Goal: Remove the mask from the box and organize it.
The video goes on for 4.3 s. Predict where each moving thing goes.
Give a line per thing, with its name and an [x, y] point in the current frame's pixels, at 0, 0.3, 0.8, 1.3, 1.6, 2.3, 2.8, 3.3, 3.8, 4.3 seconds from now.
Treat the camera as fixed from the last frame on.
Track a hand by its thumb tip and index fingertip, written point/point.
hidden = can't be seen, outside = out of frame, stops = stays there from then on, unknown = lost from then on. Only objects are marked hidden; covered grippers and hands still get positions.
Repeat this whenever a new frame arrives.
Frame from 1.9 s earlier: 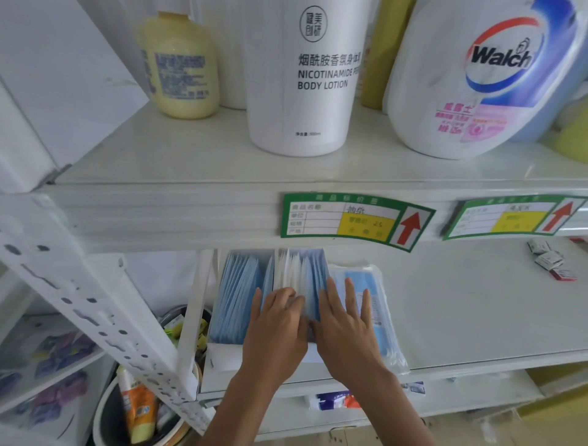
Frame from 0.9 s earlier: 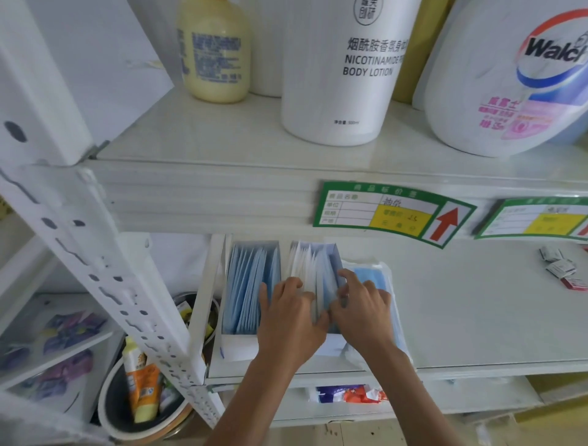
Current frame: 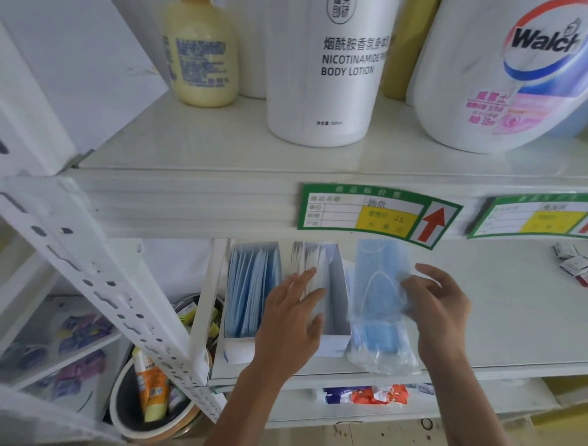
small bunch of blue masks: [380, 280] [378, 276] [344, 274] [349, 279] [343, 279] [274, 279] [246, 260] [252, 264] [253, 273] hidden
left hand: [322, 312]/[324, 289] [283, 311]/[289, 298] [265, 311]/[258, 315] [277, 307]/[266, 315] [269, 312]/[270, 279] [246, 310]/[246, 290] [252, 309]/[252, 295] [261, 310]/[258, 292] [248, 307]/[242, 279] [244, 310]/[237, 272]
right hand: [406, 279]/[414, 269] [403, 270]/[410, 258] [370, 272]/[375, 260] [374, 285]/[378, 272] [368, 286]/[373, 272] [286, 272]/[277, 256] [247, 282]/[235, 271] [247, 288]/[252, 266] [253, 298]/[254, 269] [258, 301]/[262, 282]

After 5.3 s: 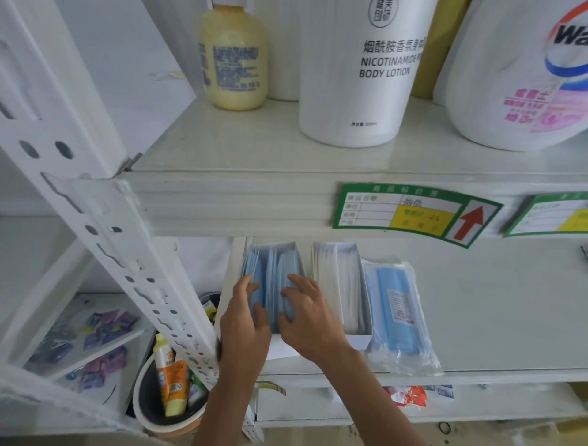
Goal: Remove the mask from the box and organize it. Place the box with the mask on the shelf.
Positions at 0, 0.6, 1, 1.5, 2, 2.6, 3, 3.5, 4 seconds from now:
white box of blue masks: [273, 294] [275, 298] [276, 300] [309, 439] outside outside hidden hidden hidden
white box of white masks: [341, 294] [338, 298] [335, 296] [375, 379] outside outside outside hidden hidden
left hand: [255, 306]/[250, 275] [267, 311]/[259, 301] [272, 327]/[261, 310] outside/[272, 436] outside outside unknown
right hand: [280, 310]/[282, 286] [348, 312]/[352, 311] [345, 317]/[352, 299] outside/[383, 363] outside outside unknown

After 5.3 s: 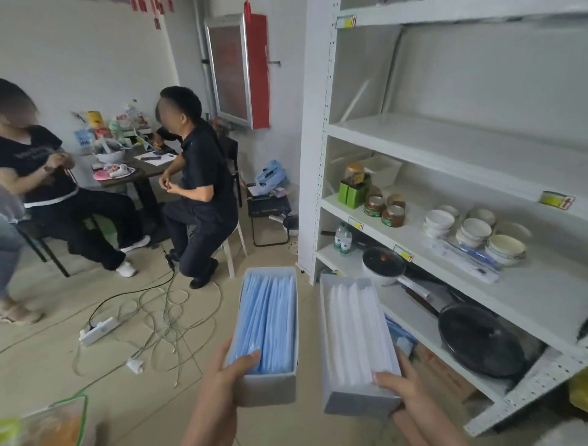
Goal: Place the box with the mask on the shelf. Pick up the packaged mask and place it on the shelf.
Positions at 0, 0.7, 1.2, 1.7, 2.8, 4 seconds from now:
white box of blue masks: [266, 333] [252, 205] [285, 157] [321, 115] [348, 93] hidden
white box of white masks: [357, 345] [306, 211] [323, 163] [343, 106] [359, 98] hidden
left hand: [263, 361]/[251, 332] [247, 208]/[243, 204] [280, 158]/[278, 155] [312, 119]/[315, 116] [351, 89]/[353, 84] [408, 315]/[458, 343]
right hand: [371, 391]/[369, 341] [310, 226]/[312, 213] [326, 175]/[329, 167] [348, 122]/[351, 117] [385, 107]/[389, 114] [377, 329]/[390, 386]

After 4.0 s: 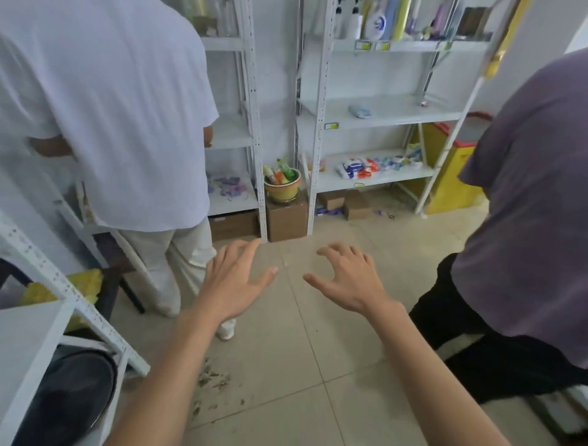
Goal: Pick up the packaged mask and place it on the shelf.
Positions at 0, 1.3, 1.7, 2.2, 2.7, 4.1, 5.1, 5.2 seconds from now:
plastic pack of blue masks: [360, 111] [360, 111] [360, 111] [360, 111] [360, 111] [382, 111] [439, 123] [439, 127]
plastic pack of blue masks: hidden hidden hidden hidden hidden [367, 109] [426, 117] [430, 123]
left hand: [274, 265]/[261, 237] [362, 136]/[353, 132] [363, 122]/[356, 120] [373, 112]/[368, 111] [370, 100]/[365, 100] [366, 112]/[364, 113] [417, 117]/[426, 120] [419, 122]/[428, 129]
right hand: [306, 272]/[318, 252] [373, 146]/[380, 147] [379, 128]/[383, 131] [384, 117]/[389, 117] [377, 105]/[380, 106] [378, 111]/[382, 113] [441, 121]/[441, 126] [439, 126]/[440, 132]

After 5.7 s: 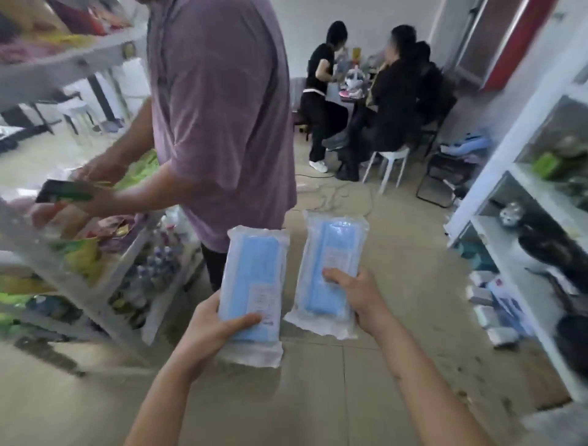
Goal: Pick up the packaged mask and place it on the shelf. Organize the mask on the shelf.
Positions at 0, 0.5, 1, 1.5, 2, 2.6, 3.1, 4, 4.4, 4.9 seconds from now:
plastic pack of blue masks: [331, 273] [430, 247] [438, 202] [466, 169] [478, 144] [486, 121] [517, 109] outside outside hidden
plastic pack of blue masks: [254, 292] [359, 247] [376, 189] [411, 151] [429, 134] [444, 112] [476, 103] [544, 77] outside outside
left hand: [263, 317]/[250, 296] [371, 258]/[357, 249] [386, 193]/[378, 190] [419, 152]/[412, 152] [438, 134]/[429, 135] [450, 110]/[441, 113] [481, 102]/[473, 105] [537, 79]/[544, 83] [578, 91]/outside outside
right hand: [323, 273]/[323, 270] [425, 242]/[424, 242] [434, 197]/[437, 199] [463, 163]/[466, 165] [474, 138]/[476, 140] [484, 115]/[488, 116] [514, 104]/[518, 106] outside outside outside

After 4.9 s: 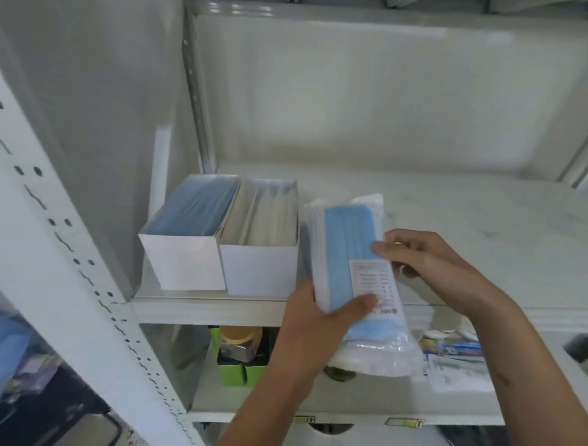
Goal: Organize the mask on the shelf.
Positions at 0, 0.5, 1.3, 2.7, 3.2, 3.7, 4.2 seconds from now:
white box of blue masks: [191, 230] [191, 230] [191, 230] [192, 232] [187, 206] stops
plastic pack of blue masks: [360, 280] [348, 255] [348, 254] hidden [306, 227] stops
left hand: [375, 298]/[355, 281] [239, 242]/[243, 247] [234, 255]/[241, 246] [216, 214]/[231, 193] [222, 214]/[244, 221] [227, 214]/[250, 206] [217, 216]/[248, 194]
right hand: [377, 242]/[381, 262] [359, 222]/[361, 218] [348, 234]/[352, 224] [243, 209]/[274, 221] [239, 219]/[240, 217] [255, 213]/[250, 211] [239, 206]/[236, 204]

